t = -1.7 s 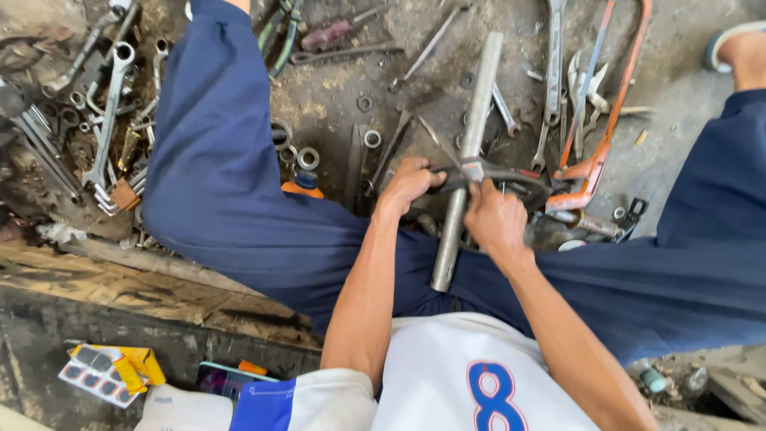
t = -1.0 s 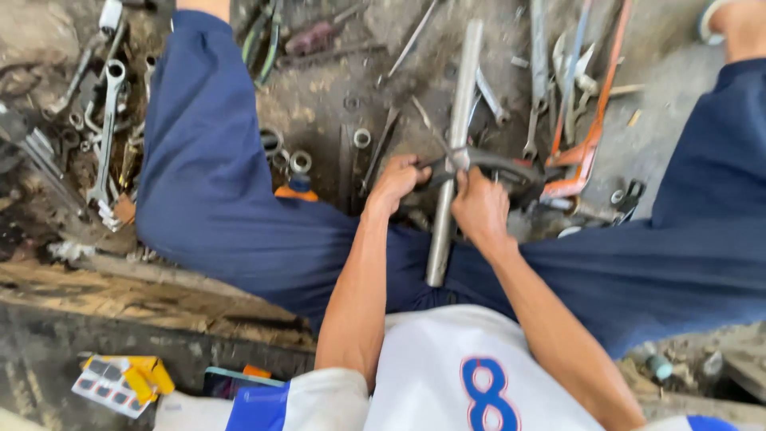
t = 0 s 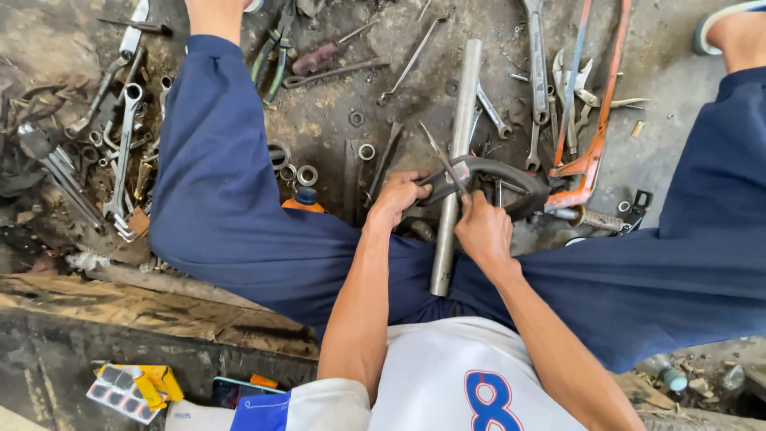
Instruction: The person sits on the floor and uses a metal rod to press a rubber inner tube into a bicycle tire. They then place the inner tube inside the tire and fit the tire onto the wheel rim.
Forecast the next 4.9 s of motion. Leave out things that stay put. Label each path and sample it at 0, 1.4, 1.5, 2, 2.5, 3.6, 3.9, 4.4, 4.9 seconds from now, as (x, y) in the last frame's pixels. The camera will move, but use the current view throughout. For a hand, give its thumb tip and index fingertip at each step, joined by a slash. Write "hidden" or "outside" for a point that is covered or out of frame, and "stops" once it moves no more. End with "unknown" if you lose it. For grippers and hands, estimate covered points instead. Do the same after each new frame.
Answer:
black rubber inner tube: (485, 175) (481, 170) (480, 169) (486, 167) (488, 163) (491, 171) (484, 168) (475, 172) (459, 167)
thin metal file: (444, 159) (456, 148) (454, 147) (453, 155) (435, 147) (446, 139) (451, 142) (450, 143) (473, 136)
right hand: (466, 200)/(470, 210) (468, 193)/(471, 204) (468, 190)/(470, 201) (469, 199)/(469, 211) (462, 183)/(470, 194) (467, 181)/(472, 192) (469, 183)/(472, 197) (463, 185)/(466, 198) (483, 158)/(479, 172)

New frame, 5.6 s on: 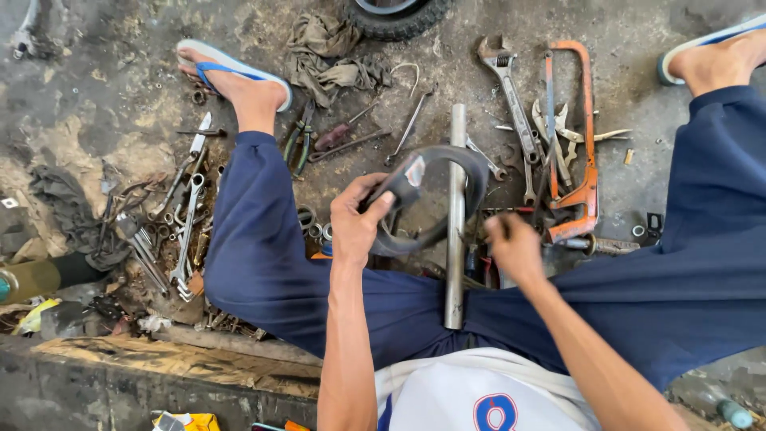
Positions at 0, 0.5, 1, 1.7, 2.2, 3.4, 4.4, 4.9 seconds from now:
black rubber inner tube: (429, 199) (414, 167) (397, 180) (432, 203) (438, 190) (482, 168) (510, 160) (500, 161)
silver metal pipe: (456, 217) (518, 274) (456, 190) (182, 317) (219, 324) (201, 320) stops
left hand: (392, 196)/(389, 176) (377, 183)/(371, 163) (376, 248)/(387, 227) (194, 320)/(179, 321) (240, 323)/(218, 330) (447, 243)/(482, 251) (457, 237)/(459, 221) (440, 225)/(439, 209)
right hand: (492, 223)/(492, 225) (499, 285)/(505, 289) (496, 292)/(494, 243) (506, 208)/(493, 193) (467, 240)/(468, 233) (516, 188)/(532, 178) (581, 187)/(590, 173) (642, 191)/(593, 192)

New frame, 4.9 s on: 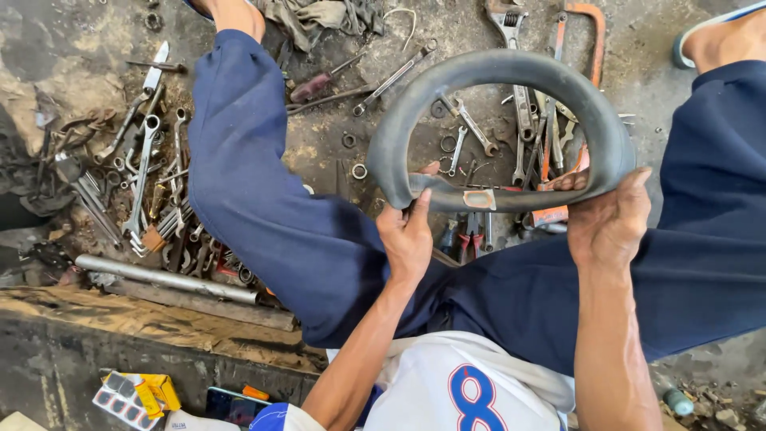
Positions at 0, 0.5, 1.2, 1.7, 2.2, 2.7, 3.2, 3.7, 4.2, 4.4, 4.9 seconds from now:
black rubber inner tube: (500, 132) (460, 152) (489, 167) (440, 164) (452, 170) (454, 174) (449, 177) (441, 181) (435, 161) (487, 140) (629, 126)
left hand: (431, 195)/(432, 177) (417, 191)/(430, 141) (452, 117)/(451, 74) (416, 112)/(401, 83) (452, 142)/(433, 106) (451, 145)/(437, 109) (437, 142)/(421, 111) (422, 146)/(385, 117) (401, 158)/(383, 130) (387, 140)/(389, 116) outside
right hand: (649, 172)/(596, 170) (564, 194)/(573, 177) (446, 215)/(432, 170) (463, 219)/(445, 193) (467, 187)/(448, 183) (469, 193)/(471, 198) (472, 186)/(456, 188) (430, 235)/(436, 172) (443, 208)/(450, 184) (506, 171)/(500, 136) (682, 156)/(646, 152)

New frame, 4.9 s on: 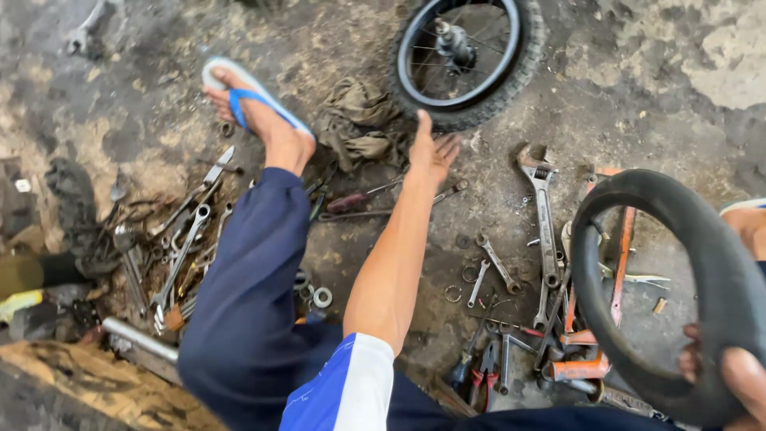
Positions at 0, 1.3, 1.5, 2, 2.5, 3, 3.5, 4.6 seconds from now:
black rubber inner tube: (670, 297) (681, 307) (667, 299) (646, 277) (630, 268) (618, 255) (457, 265) (457, 257)
small bicycle wheel with tire: (464, 50) (471, 232) (476, 242) (471, 254) (456, 251) (452, 251) (459, 257) (459, 257)
left hand: (420, 114)/(440, 125) (474, 282)/(489, 267) (490, 302)/(497, 282) (457, 323)/(468, 299) (409, 271)/(377, 245) (399, 279)/(381, 271) (365, 292)/(367, 281) (401, 315)/(385, 296)
right hand: (730, 352)/(689, 330) (737, 338)/(729, 306) (721, 332)/(718, 298) (687, 307)/(686, 287) (678, 303)/(658, 283) (625, 316)/(638, 279) (488, 346)/(472, 318) (527, 280)/(532, 273)

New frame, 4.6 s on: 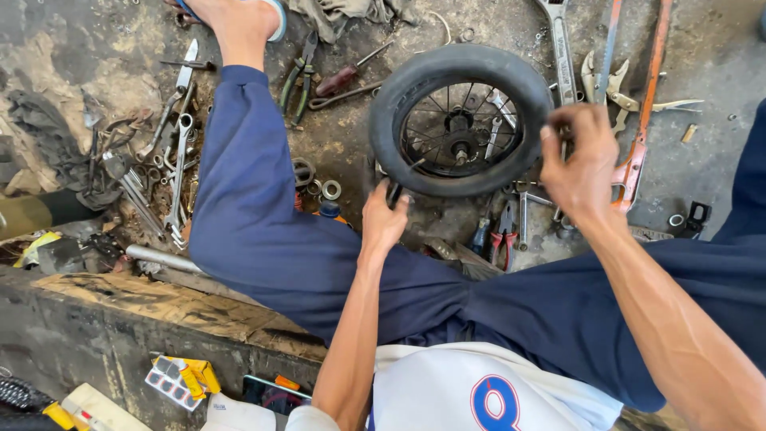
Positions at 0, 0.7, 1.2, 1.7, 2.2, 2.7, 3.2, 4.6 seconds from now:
black rubber inner tube: (462, 120) (466, 136) (472, 106) (494, 100) (490, 103) (489, 123) (484, 134) (485, 136)
small bicycle wheel with tire: (461, 129) (461, 129) (461, 129) (473, 127) (476, 133) (472, 142) (469, 144) (469, 148)
left hand: (409, 197)/(389, 180) (401, 162)/(372, 151) (399, 166)/(387, 164) (424, 182)/(434, 170) (446, 186)/(440, 190) (450, 192)/(451, 191) (439, 197)/(442, 197) (463, 194)/(462, 188)
right hand: (545, 129)/(550, 119) (488, 231)/(488, 195) (475, 216)/(469, 186) (464, 210)/(465, 169) (469, 219)/(467, 186) (473, 222)/(469, 209) (486, 198)/(477, 190) (491, 206)/(484, 202)

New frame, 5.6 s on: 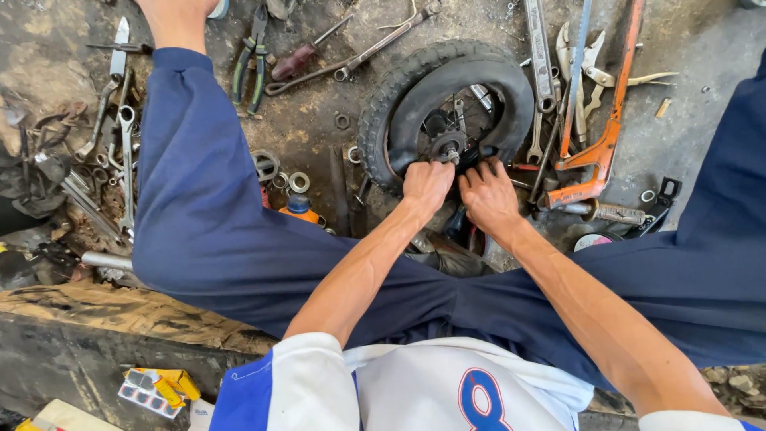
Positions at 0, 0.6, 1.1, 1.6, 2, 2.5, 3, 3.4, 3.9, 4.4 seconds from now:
black rubber inner tube: (461, 117) (463, 118) (464, 109) (466, 116) (469, 121) (468, 115) (469, 107) (475, 101) (467, 125) (462, 135)
small bicycle wheel with tire: (443, 125) (445, 126) (445, 123) (445, 129) (445, 133) (443, 130) (443, 125) (449, 120) (441, 133) (435, 143)
left hand: (440, 174)/(441, 180) (442, 173)/(441, 183) (448, 183)/(449, 169) (445, 186)/(450, 176) (445, 189)/(451, 181) (443, 189)/(448, 184) (444, 186)/(449, 179) (442, 185)/(448, 177) (439, 176)/(437, 186) (438, 169)/(437, 181)
right hand: (472, 192)/(467, 183) (478, 193)/(473, 186) (478, 187)/(477, 189) (478, 183)/(473, 191) (478, 183)/(474, 191) (478, 177)/(476, 187) (485, 177)/(478, 183) (481, 179)/(477, 180) (475, 185)/(470, 181) (472, 199)/(461, 187)

